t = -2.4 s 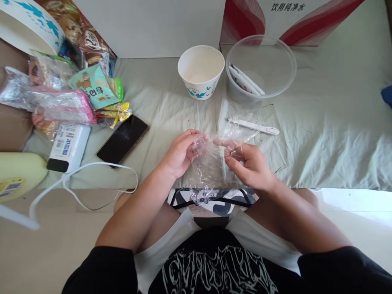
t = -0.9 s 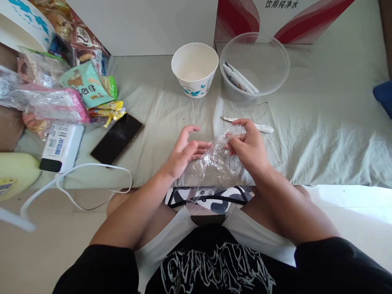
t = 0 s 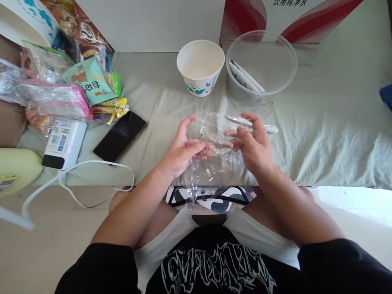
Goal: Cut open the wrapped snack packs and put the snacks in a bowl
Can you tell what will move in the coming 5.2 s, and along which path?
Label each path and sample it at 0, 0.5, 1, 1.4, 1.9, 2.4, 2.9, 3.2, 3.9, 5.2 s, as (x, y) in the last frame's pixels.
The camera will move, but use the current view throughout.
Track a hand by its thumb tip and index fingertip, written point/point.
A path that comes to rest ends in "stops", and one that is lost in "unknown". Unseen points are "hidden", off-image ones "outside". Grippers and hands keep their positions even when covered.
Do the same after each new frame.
clear plastic wrap: (211, 149) (207, 140) (210, 142) (210, 140) (216, 157) (213, 143) (209, 144) (209, 149) (217, 130) hidden
left hand: (208, 143)/(196, 118) (200, 149)/(187, 110) (197, 144)/(193, 127) (196, 142)/(198, 141) (198, 140)/(195, 141) (204, 145)/(201, 134) (195, 140)/(192, 136) (189, 130)/(190, 144) (215, 150)/(212, 132) (182, 138)/(187, 147)
right hand: (233, 125)/(239, 117) (228, 138)/(230, 121) (229, 140)/(226, 138) (230, 139)/(227, 139) (236, 134)/(230, 129) (234, 129)/(225, 140) (224, 140)/(224, 137) (236, 129)/(228, 147) (220, 152)/(227, 153) (186, 72)/(191, 67)

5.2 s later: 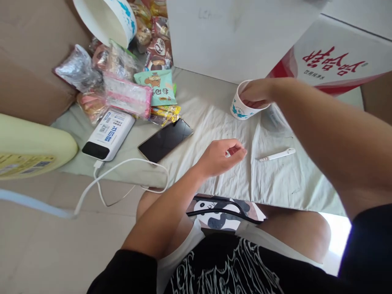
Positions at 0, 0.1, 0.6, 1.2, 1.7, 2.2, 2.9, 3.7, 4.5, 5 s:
clear plastic wrap: hidden hidden hidden (248, 138) (243, 136) (248, 138) (237, 130) (246, 149) (246, 152) (249, 151)
green snack packet with yellow bars: (156, 87) (156, 87) (161, 84) (247, 137) (241, 135) (245, 136) (234, 129) (246, 147) (246, 152) (250, 150)
white craft knife: (276, 155) (276, 155) (276, 155) (276, 155) (270, 155) (269, 156) (276, 150) (281, 146) stops
left hand: (247, 151)/(242, 158) (245, 152)/(239, 159) (230, 160)/(228, 165) (258, 147)/(247, 134) (244, 142)/(231, 119) (247, 150)/(243, 125) (240, 139)/(230, 116) (248, 160)/(245, 145) (216, 139)/(219, 132) (230, 149)/(234, 143)
right hand: (236, 97)/(244, 96) (236, 91)/(244, 91) (160, 86)/(157, 85) (244, 170)/(235, 171) (278, 160)/(275, 149) (273, 159)/(265, 154) (278, 154)/(270, 150) (262, 159)/(259, 151) (277, 161)/(273, 161) (271, 161)/(269, 153)

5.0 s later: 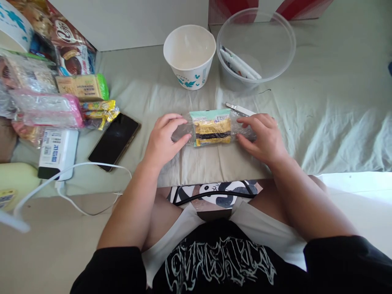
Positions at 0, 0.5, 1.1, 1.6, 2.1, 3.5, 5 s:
clear plastic wrap: (209, 130) (191, 130) (204, 151) (204, 156) (200, 151) hidden (194, 127)
green snack packet with yellow bars: (211, 128) (211, 127) (211, 127) (204, 130) (228, 134) (249, 53) (249, 53)
left hand: (186, 134)/(188, 126) (181, 151)/(182, 156) (180, 143)/(178, 139) (184, 137)/(182, 141) (178, 129)/(173, 134) unknown
right hand: (239, 134)/(235, 124) (244, 142)/(239, 137) (239, 141)/(235, 135) (220, 147)/(217, 130) (230, 144)/(225, 128) (191, 141)/(200, 88) (250, 123)/(251, 106)

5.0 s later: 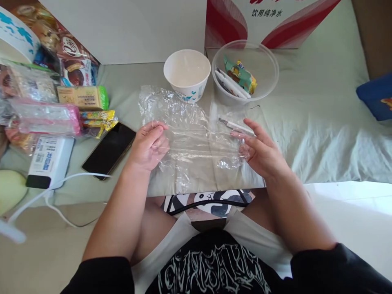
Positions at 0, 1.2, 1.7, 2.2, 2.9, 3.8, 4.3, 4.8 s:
clear plastic wrap: (190, 139) (203, 149) (203, 152) (203, 159) (195, 188) (208, 165) (199, 157) (205, 155)
left hand: (168, 127)/(165, 131) (165, 136)/(160, 123) (165, 144)/(159, 132) (151, 136)/(148, 146) (197, 156)/(190, 162) (204, 158)/(190, 121) (192, 156)/(188, 142) (191, 153)/(194, 153)
right hand: (242, 137)/(242, 121) (248, 135)/(251, 128) (253, 131)/(251, 131) (261, 138)/(255, 144) (210, 195)/(195, 160) (219, 147)/(227, 143) (226, 149)/(224, 141) (223, 152)/(221, 154)

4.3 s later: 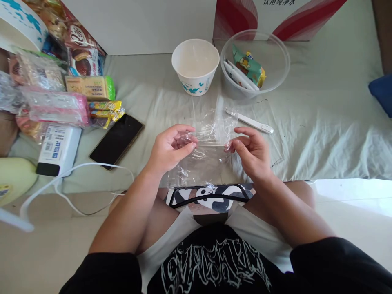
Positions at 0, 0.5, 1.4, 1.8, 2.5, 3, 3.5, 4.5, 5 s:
clear plastic wrap: (205, 149) (211, 147) (212, 148) (216, 155) (219, 139) (216, 154) (208, 118) (188, 28) hidden
left hand: (198, 147)/(195, 133) (197, 145)/(200, 145) (208, 146)/(205, 144) (193, 136)/(197, 154) (223, 159)/(220, 146) (220, 159)/(219, 157) (197, 138)/(197, 135) (187, 137)/(188, 143) (187, 137)/(189, 142)
right hand: (233, 141)/(231, 133) (229, 145)/(227, 146) (221, 147)/(222, 147) (243, 137)/(233, 152) (220, 160)/(226, 162) (220, 153)/(224, 148) unknown

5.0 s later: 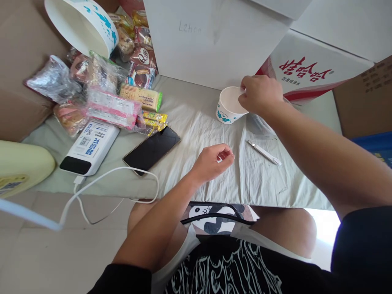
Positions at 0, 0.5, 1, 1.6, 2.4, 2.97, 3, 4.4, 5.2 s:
wrapped bundle of yellow snack sticks: (153, 122) (153, 122) (153, 122) (153, 122) (153, 122) (153, 122) (146, 123) (232, 160) (239, 161)
right hand: (244, 100)/(245, 93) (222, 104)/(224, 102) unknown

